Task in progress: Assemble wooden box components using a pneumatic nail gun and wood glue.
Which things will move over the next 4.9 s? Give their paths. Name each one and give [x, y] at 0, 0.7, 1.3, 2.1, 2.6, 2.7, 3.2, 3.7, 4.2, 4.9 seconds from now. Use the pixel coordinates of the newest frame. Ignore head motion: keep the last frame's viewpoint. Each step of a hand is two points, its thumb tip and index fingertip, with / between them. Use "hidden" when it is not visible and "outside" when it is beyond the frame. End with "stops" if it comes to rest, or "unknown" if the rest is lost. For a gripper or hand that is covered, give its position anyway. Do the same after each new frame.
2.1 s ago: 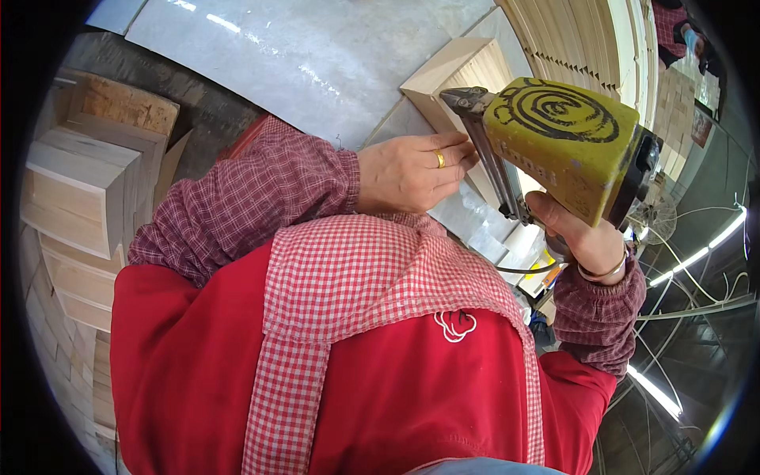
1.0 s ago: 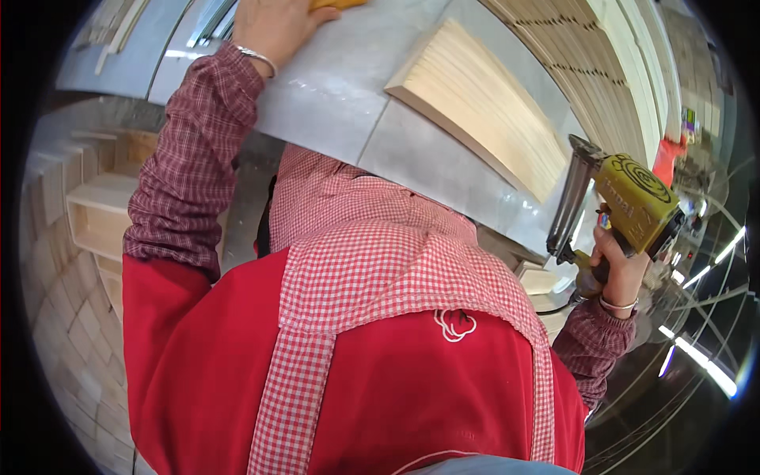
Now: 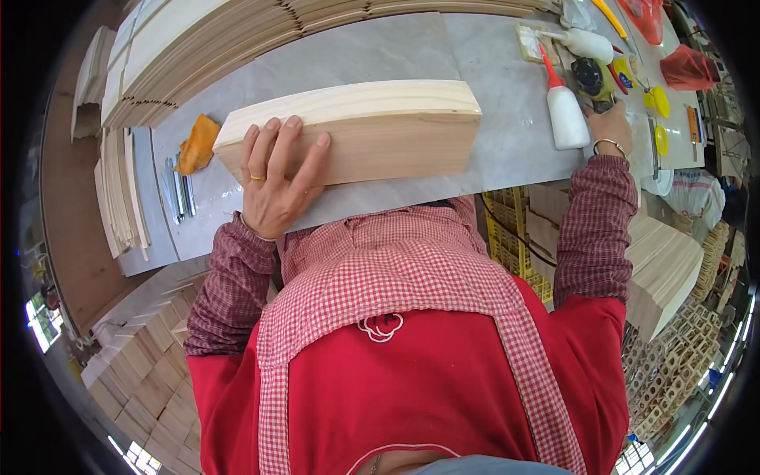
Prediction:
wooden box with base: [350, 133] [172, 133] [236, 370] [241, 344] [239, 347] [242, 348] hidden hidden hidden [204, 326]
left hand: [320, 171]/[328, 137] [148, 245]/[154, 192] [248, 383]/[245, 379] [247, 360]/[248, 357] [246, 360]/[248, 359] [248, 360]/[249, 359] [153, 300]/[142, 292] outside outside [152, 69]/[179, 48]
right hand: [587, 109]/[611, 109] [260, 165]/[242, 125] [309, 201]/[296, 182] [377, 190]/[370, 171] [389, 184]/[382, 166] [392, 183]/[384, 165] [424, 151]/[415, 136] [532, 10]/[512, 5] outside outside

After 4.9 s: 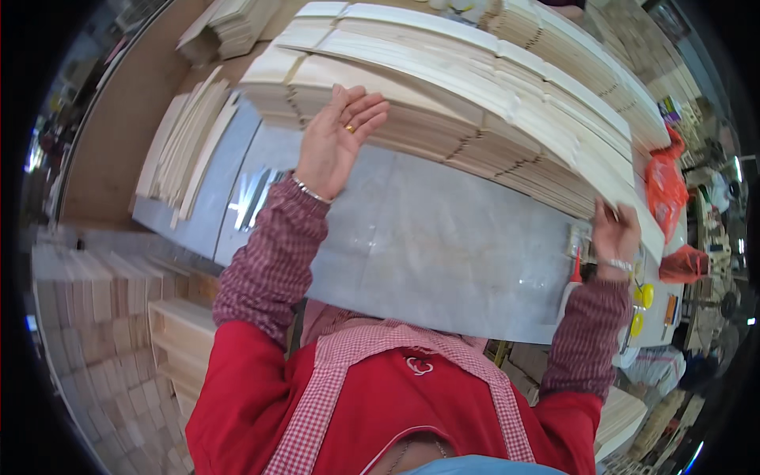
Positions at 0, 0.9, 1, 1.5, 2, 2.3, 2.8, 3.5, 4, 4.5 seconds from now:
folding wooden frame strip: [499, 101] [455, 253] [458, 252] [463, 257] [449, 235] [445, 238] [455, 238] [464, 239] stops
left hand: [338, 90]/[364, 92] [271, 199]/[278, 194] [272, 199]/[278, 193] [285, 207]/[283, 198] [379, 240]/[370, 235] [377, 238]/[372, 203] [391, 244]/[401, 204] [394, 242]/[407, 202] [402, 247]/[411, 202] [402, 253]/[411, 206]
right hand: [619, 207]/[619, 203] [561, 293]/[555, 283] [558, 289]/[553, 281] [544, 265]/[553, 236] [489, 255]/[483, 213] [474, 269]/[480, 220] [470, 272]/[478, 225] [476, 270]/[482, 226] stops

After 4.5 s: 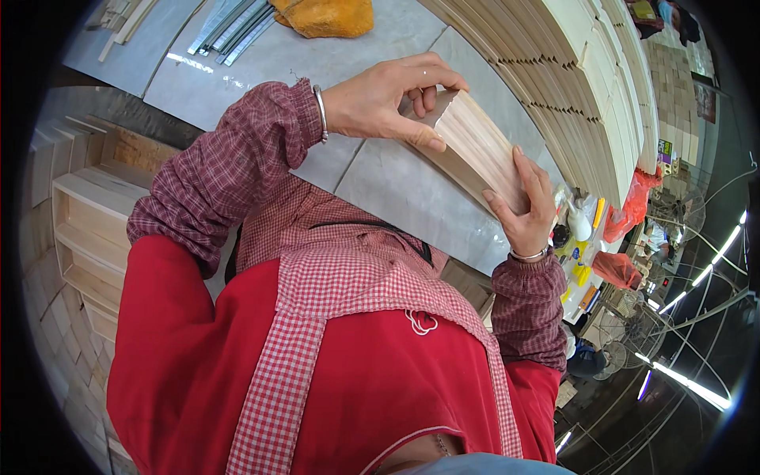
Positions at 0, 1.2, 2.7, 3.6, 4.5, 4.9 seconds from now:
yellow pneumatic nail gun: [562, 240] [561, 238] [578, 146] [567, 192] [576, 208] [569, 207]
orange cloth: [324, 15] [324, 15] [324, 15] [324, 15] [364, 17] [471, 105]
left hand: [429, 144]/[468, 96] [423, 145]/[461, 92] [436, 145]/[471, 98] [434, 138]/[471, 93] [356, 30]/outside [460, 125]/[488, 92]
right hand: [488, 193]/[516, 151] [540, 281]/[553, 275] [558, 212]/[565, 196] [565, 261]/[560, 208] [550, 262]/[558, 241] [545, 245]/[555, 230]

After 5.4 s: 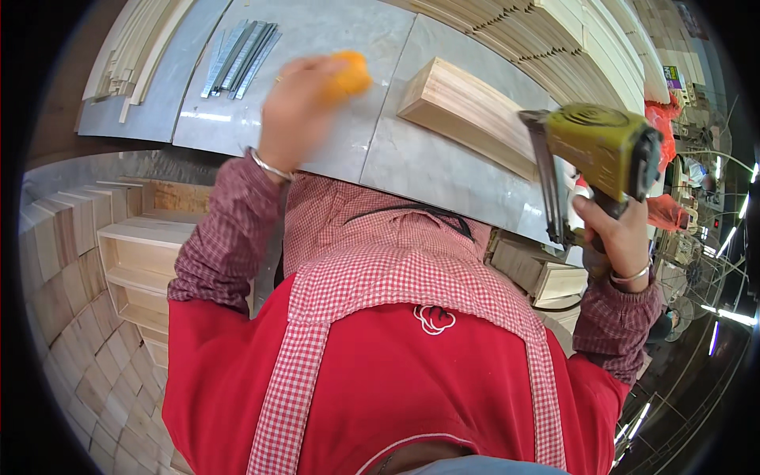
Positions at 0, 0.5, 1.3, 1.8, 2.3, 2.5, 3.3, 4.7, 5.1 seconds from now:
yellow pneumatic nail gun: [589, 160] [630, 224] [623, 224] [631, 202] stops
orange cloth: [342, 77] [304, 32] stops
white glue bottle with red nozzle: [578, 204] [578, 204] [578, 204] [583, 200] [609, 188] [576, 150] [534, 142] [579, 123] [604, 163]
left hand: [326, 95]/[345, 62] [408, 61]/[437, 24] [453, 134]/[470, 125] [396, 97]/[408, 68] [379, 123]/[380, 97] [374, 122]/[376, 99] unknown
right hand: [576, 207]/[583, 187] [608, 227]/[610, 235] [590, 218]/[607, 219] [575, 211]/[595, 207] [630, 208]/[618, 189] [607, 164]/[590, 144] [564, 142]/[557, 119] [599, 125]/[604, 112] [621, 166]/[625, 156]

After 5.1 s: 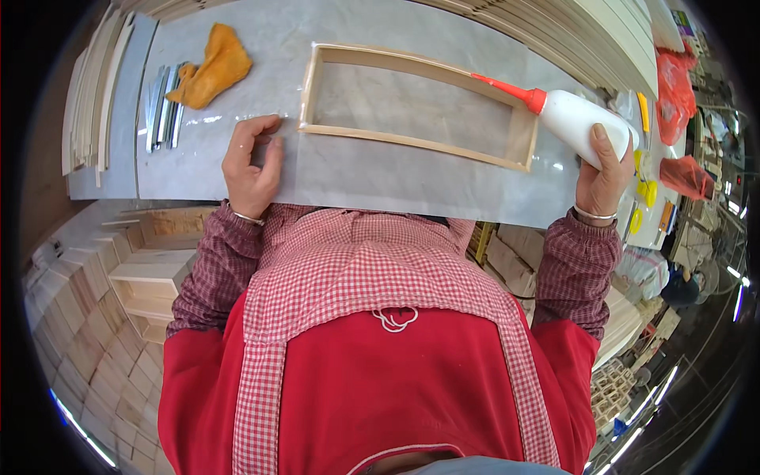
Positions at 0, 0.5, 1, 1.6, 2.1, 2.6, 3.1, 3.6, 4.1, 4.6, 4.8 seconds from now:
white glue bottle with red nozzle: [582, 123] [605, 163] [598, 180] [584, 213] [447, 121] [495, 149] [573, 212] [583, 222] [592, 176] [579, 182] [579, 182]
right hand: [599, 127]/[607, 113] [621, 168]/[627, 159] [613, 186]/[620, 177] [600, 228]/[608, 209] [478, 118]/[492, 81] [523, 152]/[539, 117] [590, 217]/[604, 199] [598, 226]/[607, 215] [583, 176]/[607, 191] [637, 302]/[645, 319] [605, 329]/[606, 345]

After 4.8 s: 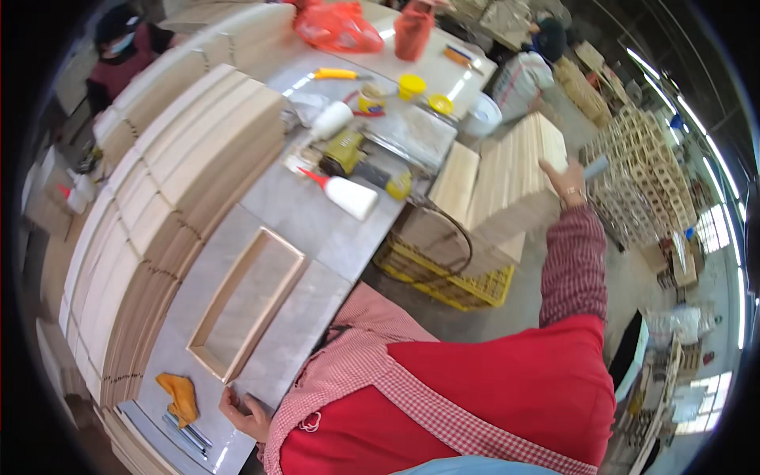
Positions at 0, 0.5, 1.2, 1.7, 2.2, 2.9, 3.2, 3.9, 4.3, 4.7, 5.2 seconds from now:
flat wooden base panel: [551, 145] [540, 101] [252, 350] [230, 294] [254, 281] [256, 277] stops
left hand: [247, 400]/[229, 389] [246, 403]/[228, 393] [303, 376]/[266, 312] [269, 319]/[239, 268] [285, 298]/[266, 252] [282, 301]/[262, 254] [282, 303]/[264, 256] [281, 307]/[258, 259] stops
right hand: [541, 165]/[564, 162] [546, 150]/[565, 132] [304, 352]/[274, 337] [319, 263]/[309, 248] [317, 261]/[307, 250] [316, 263]/[307, 254] stops

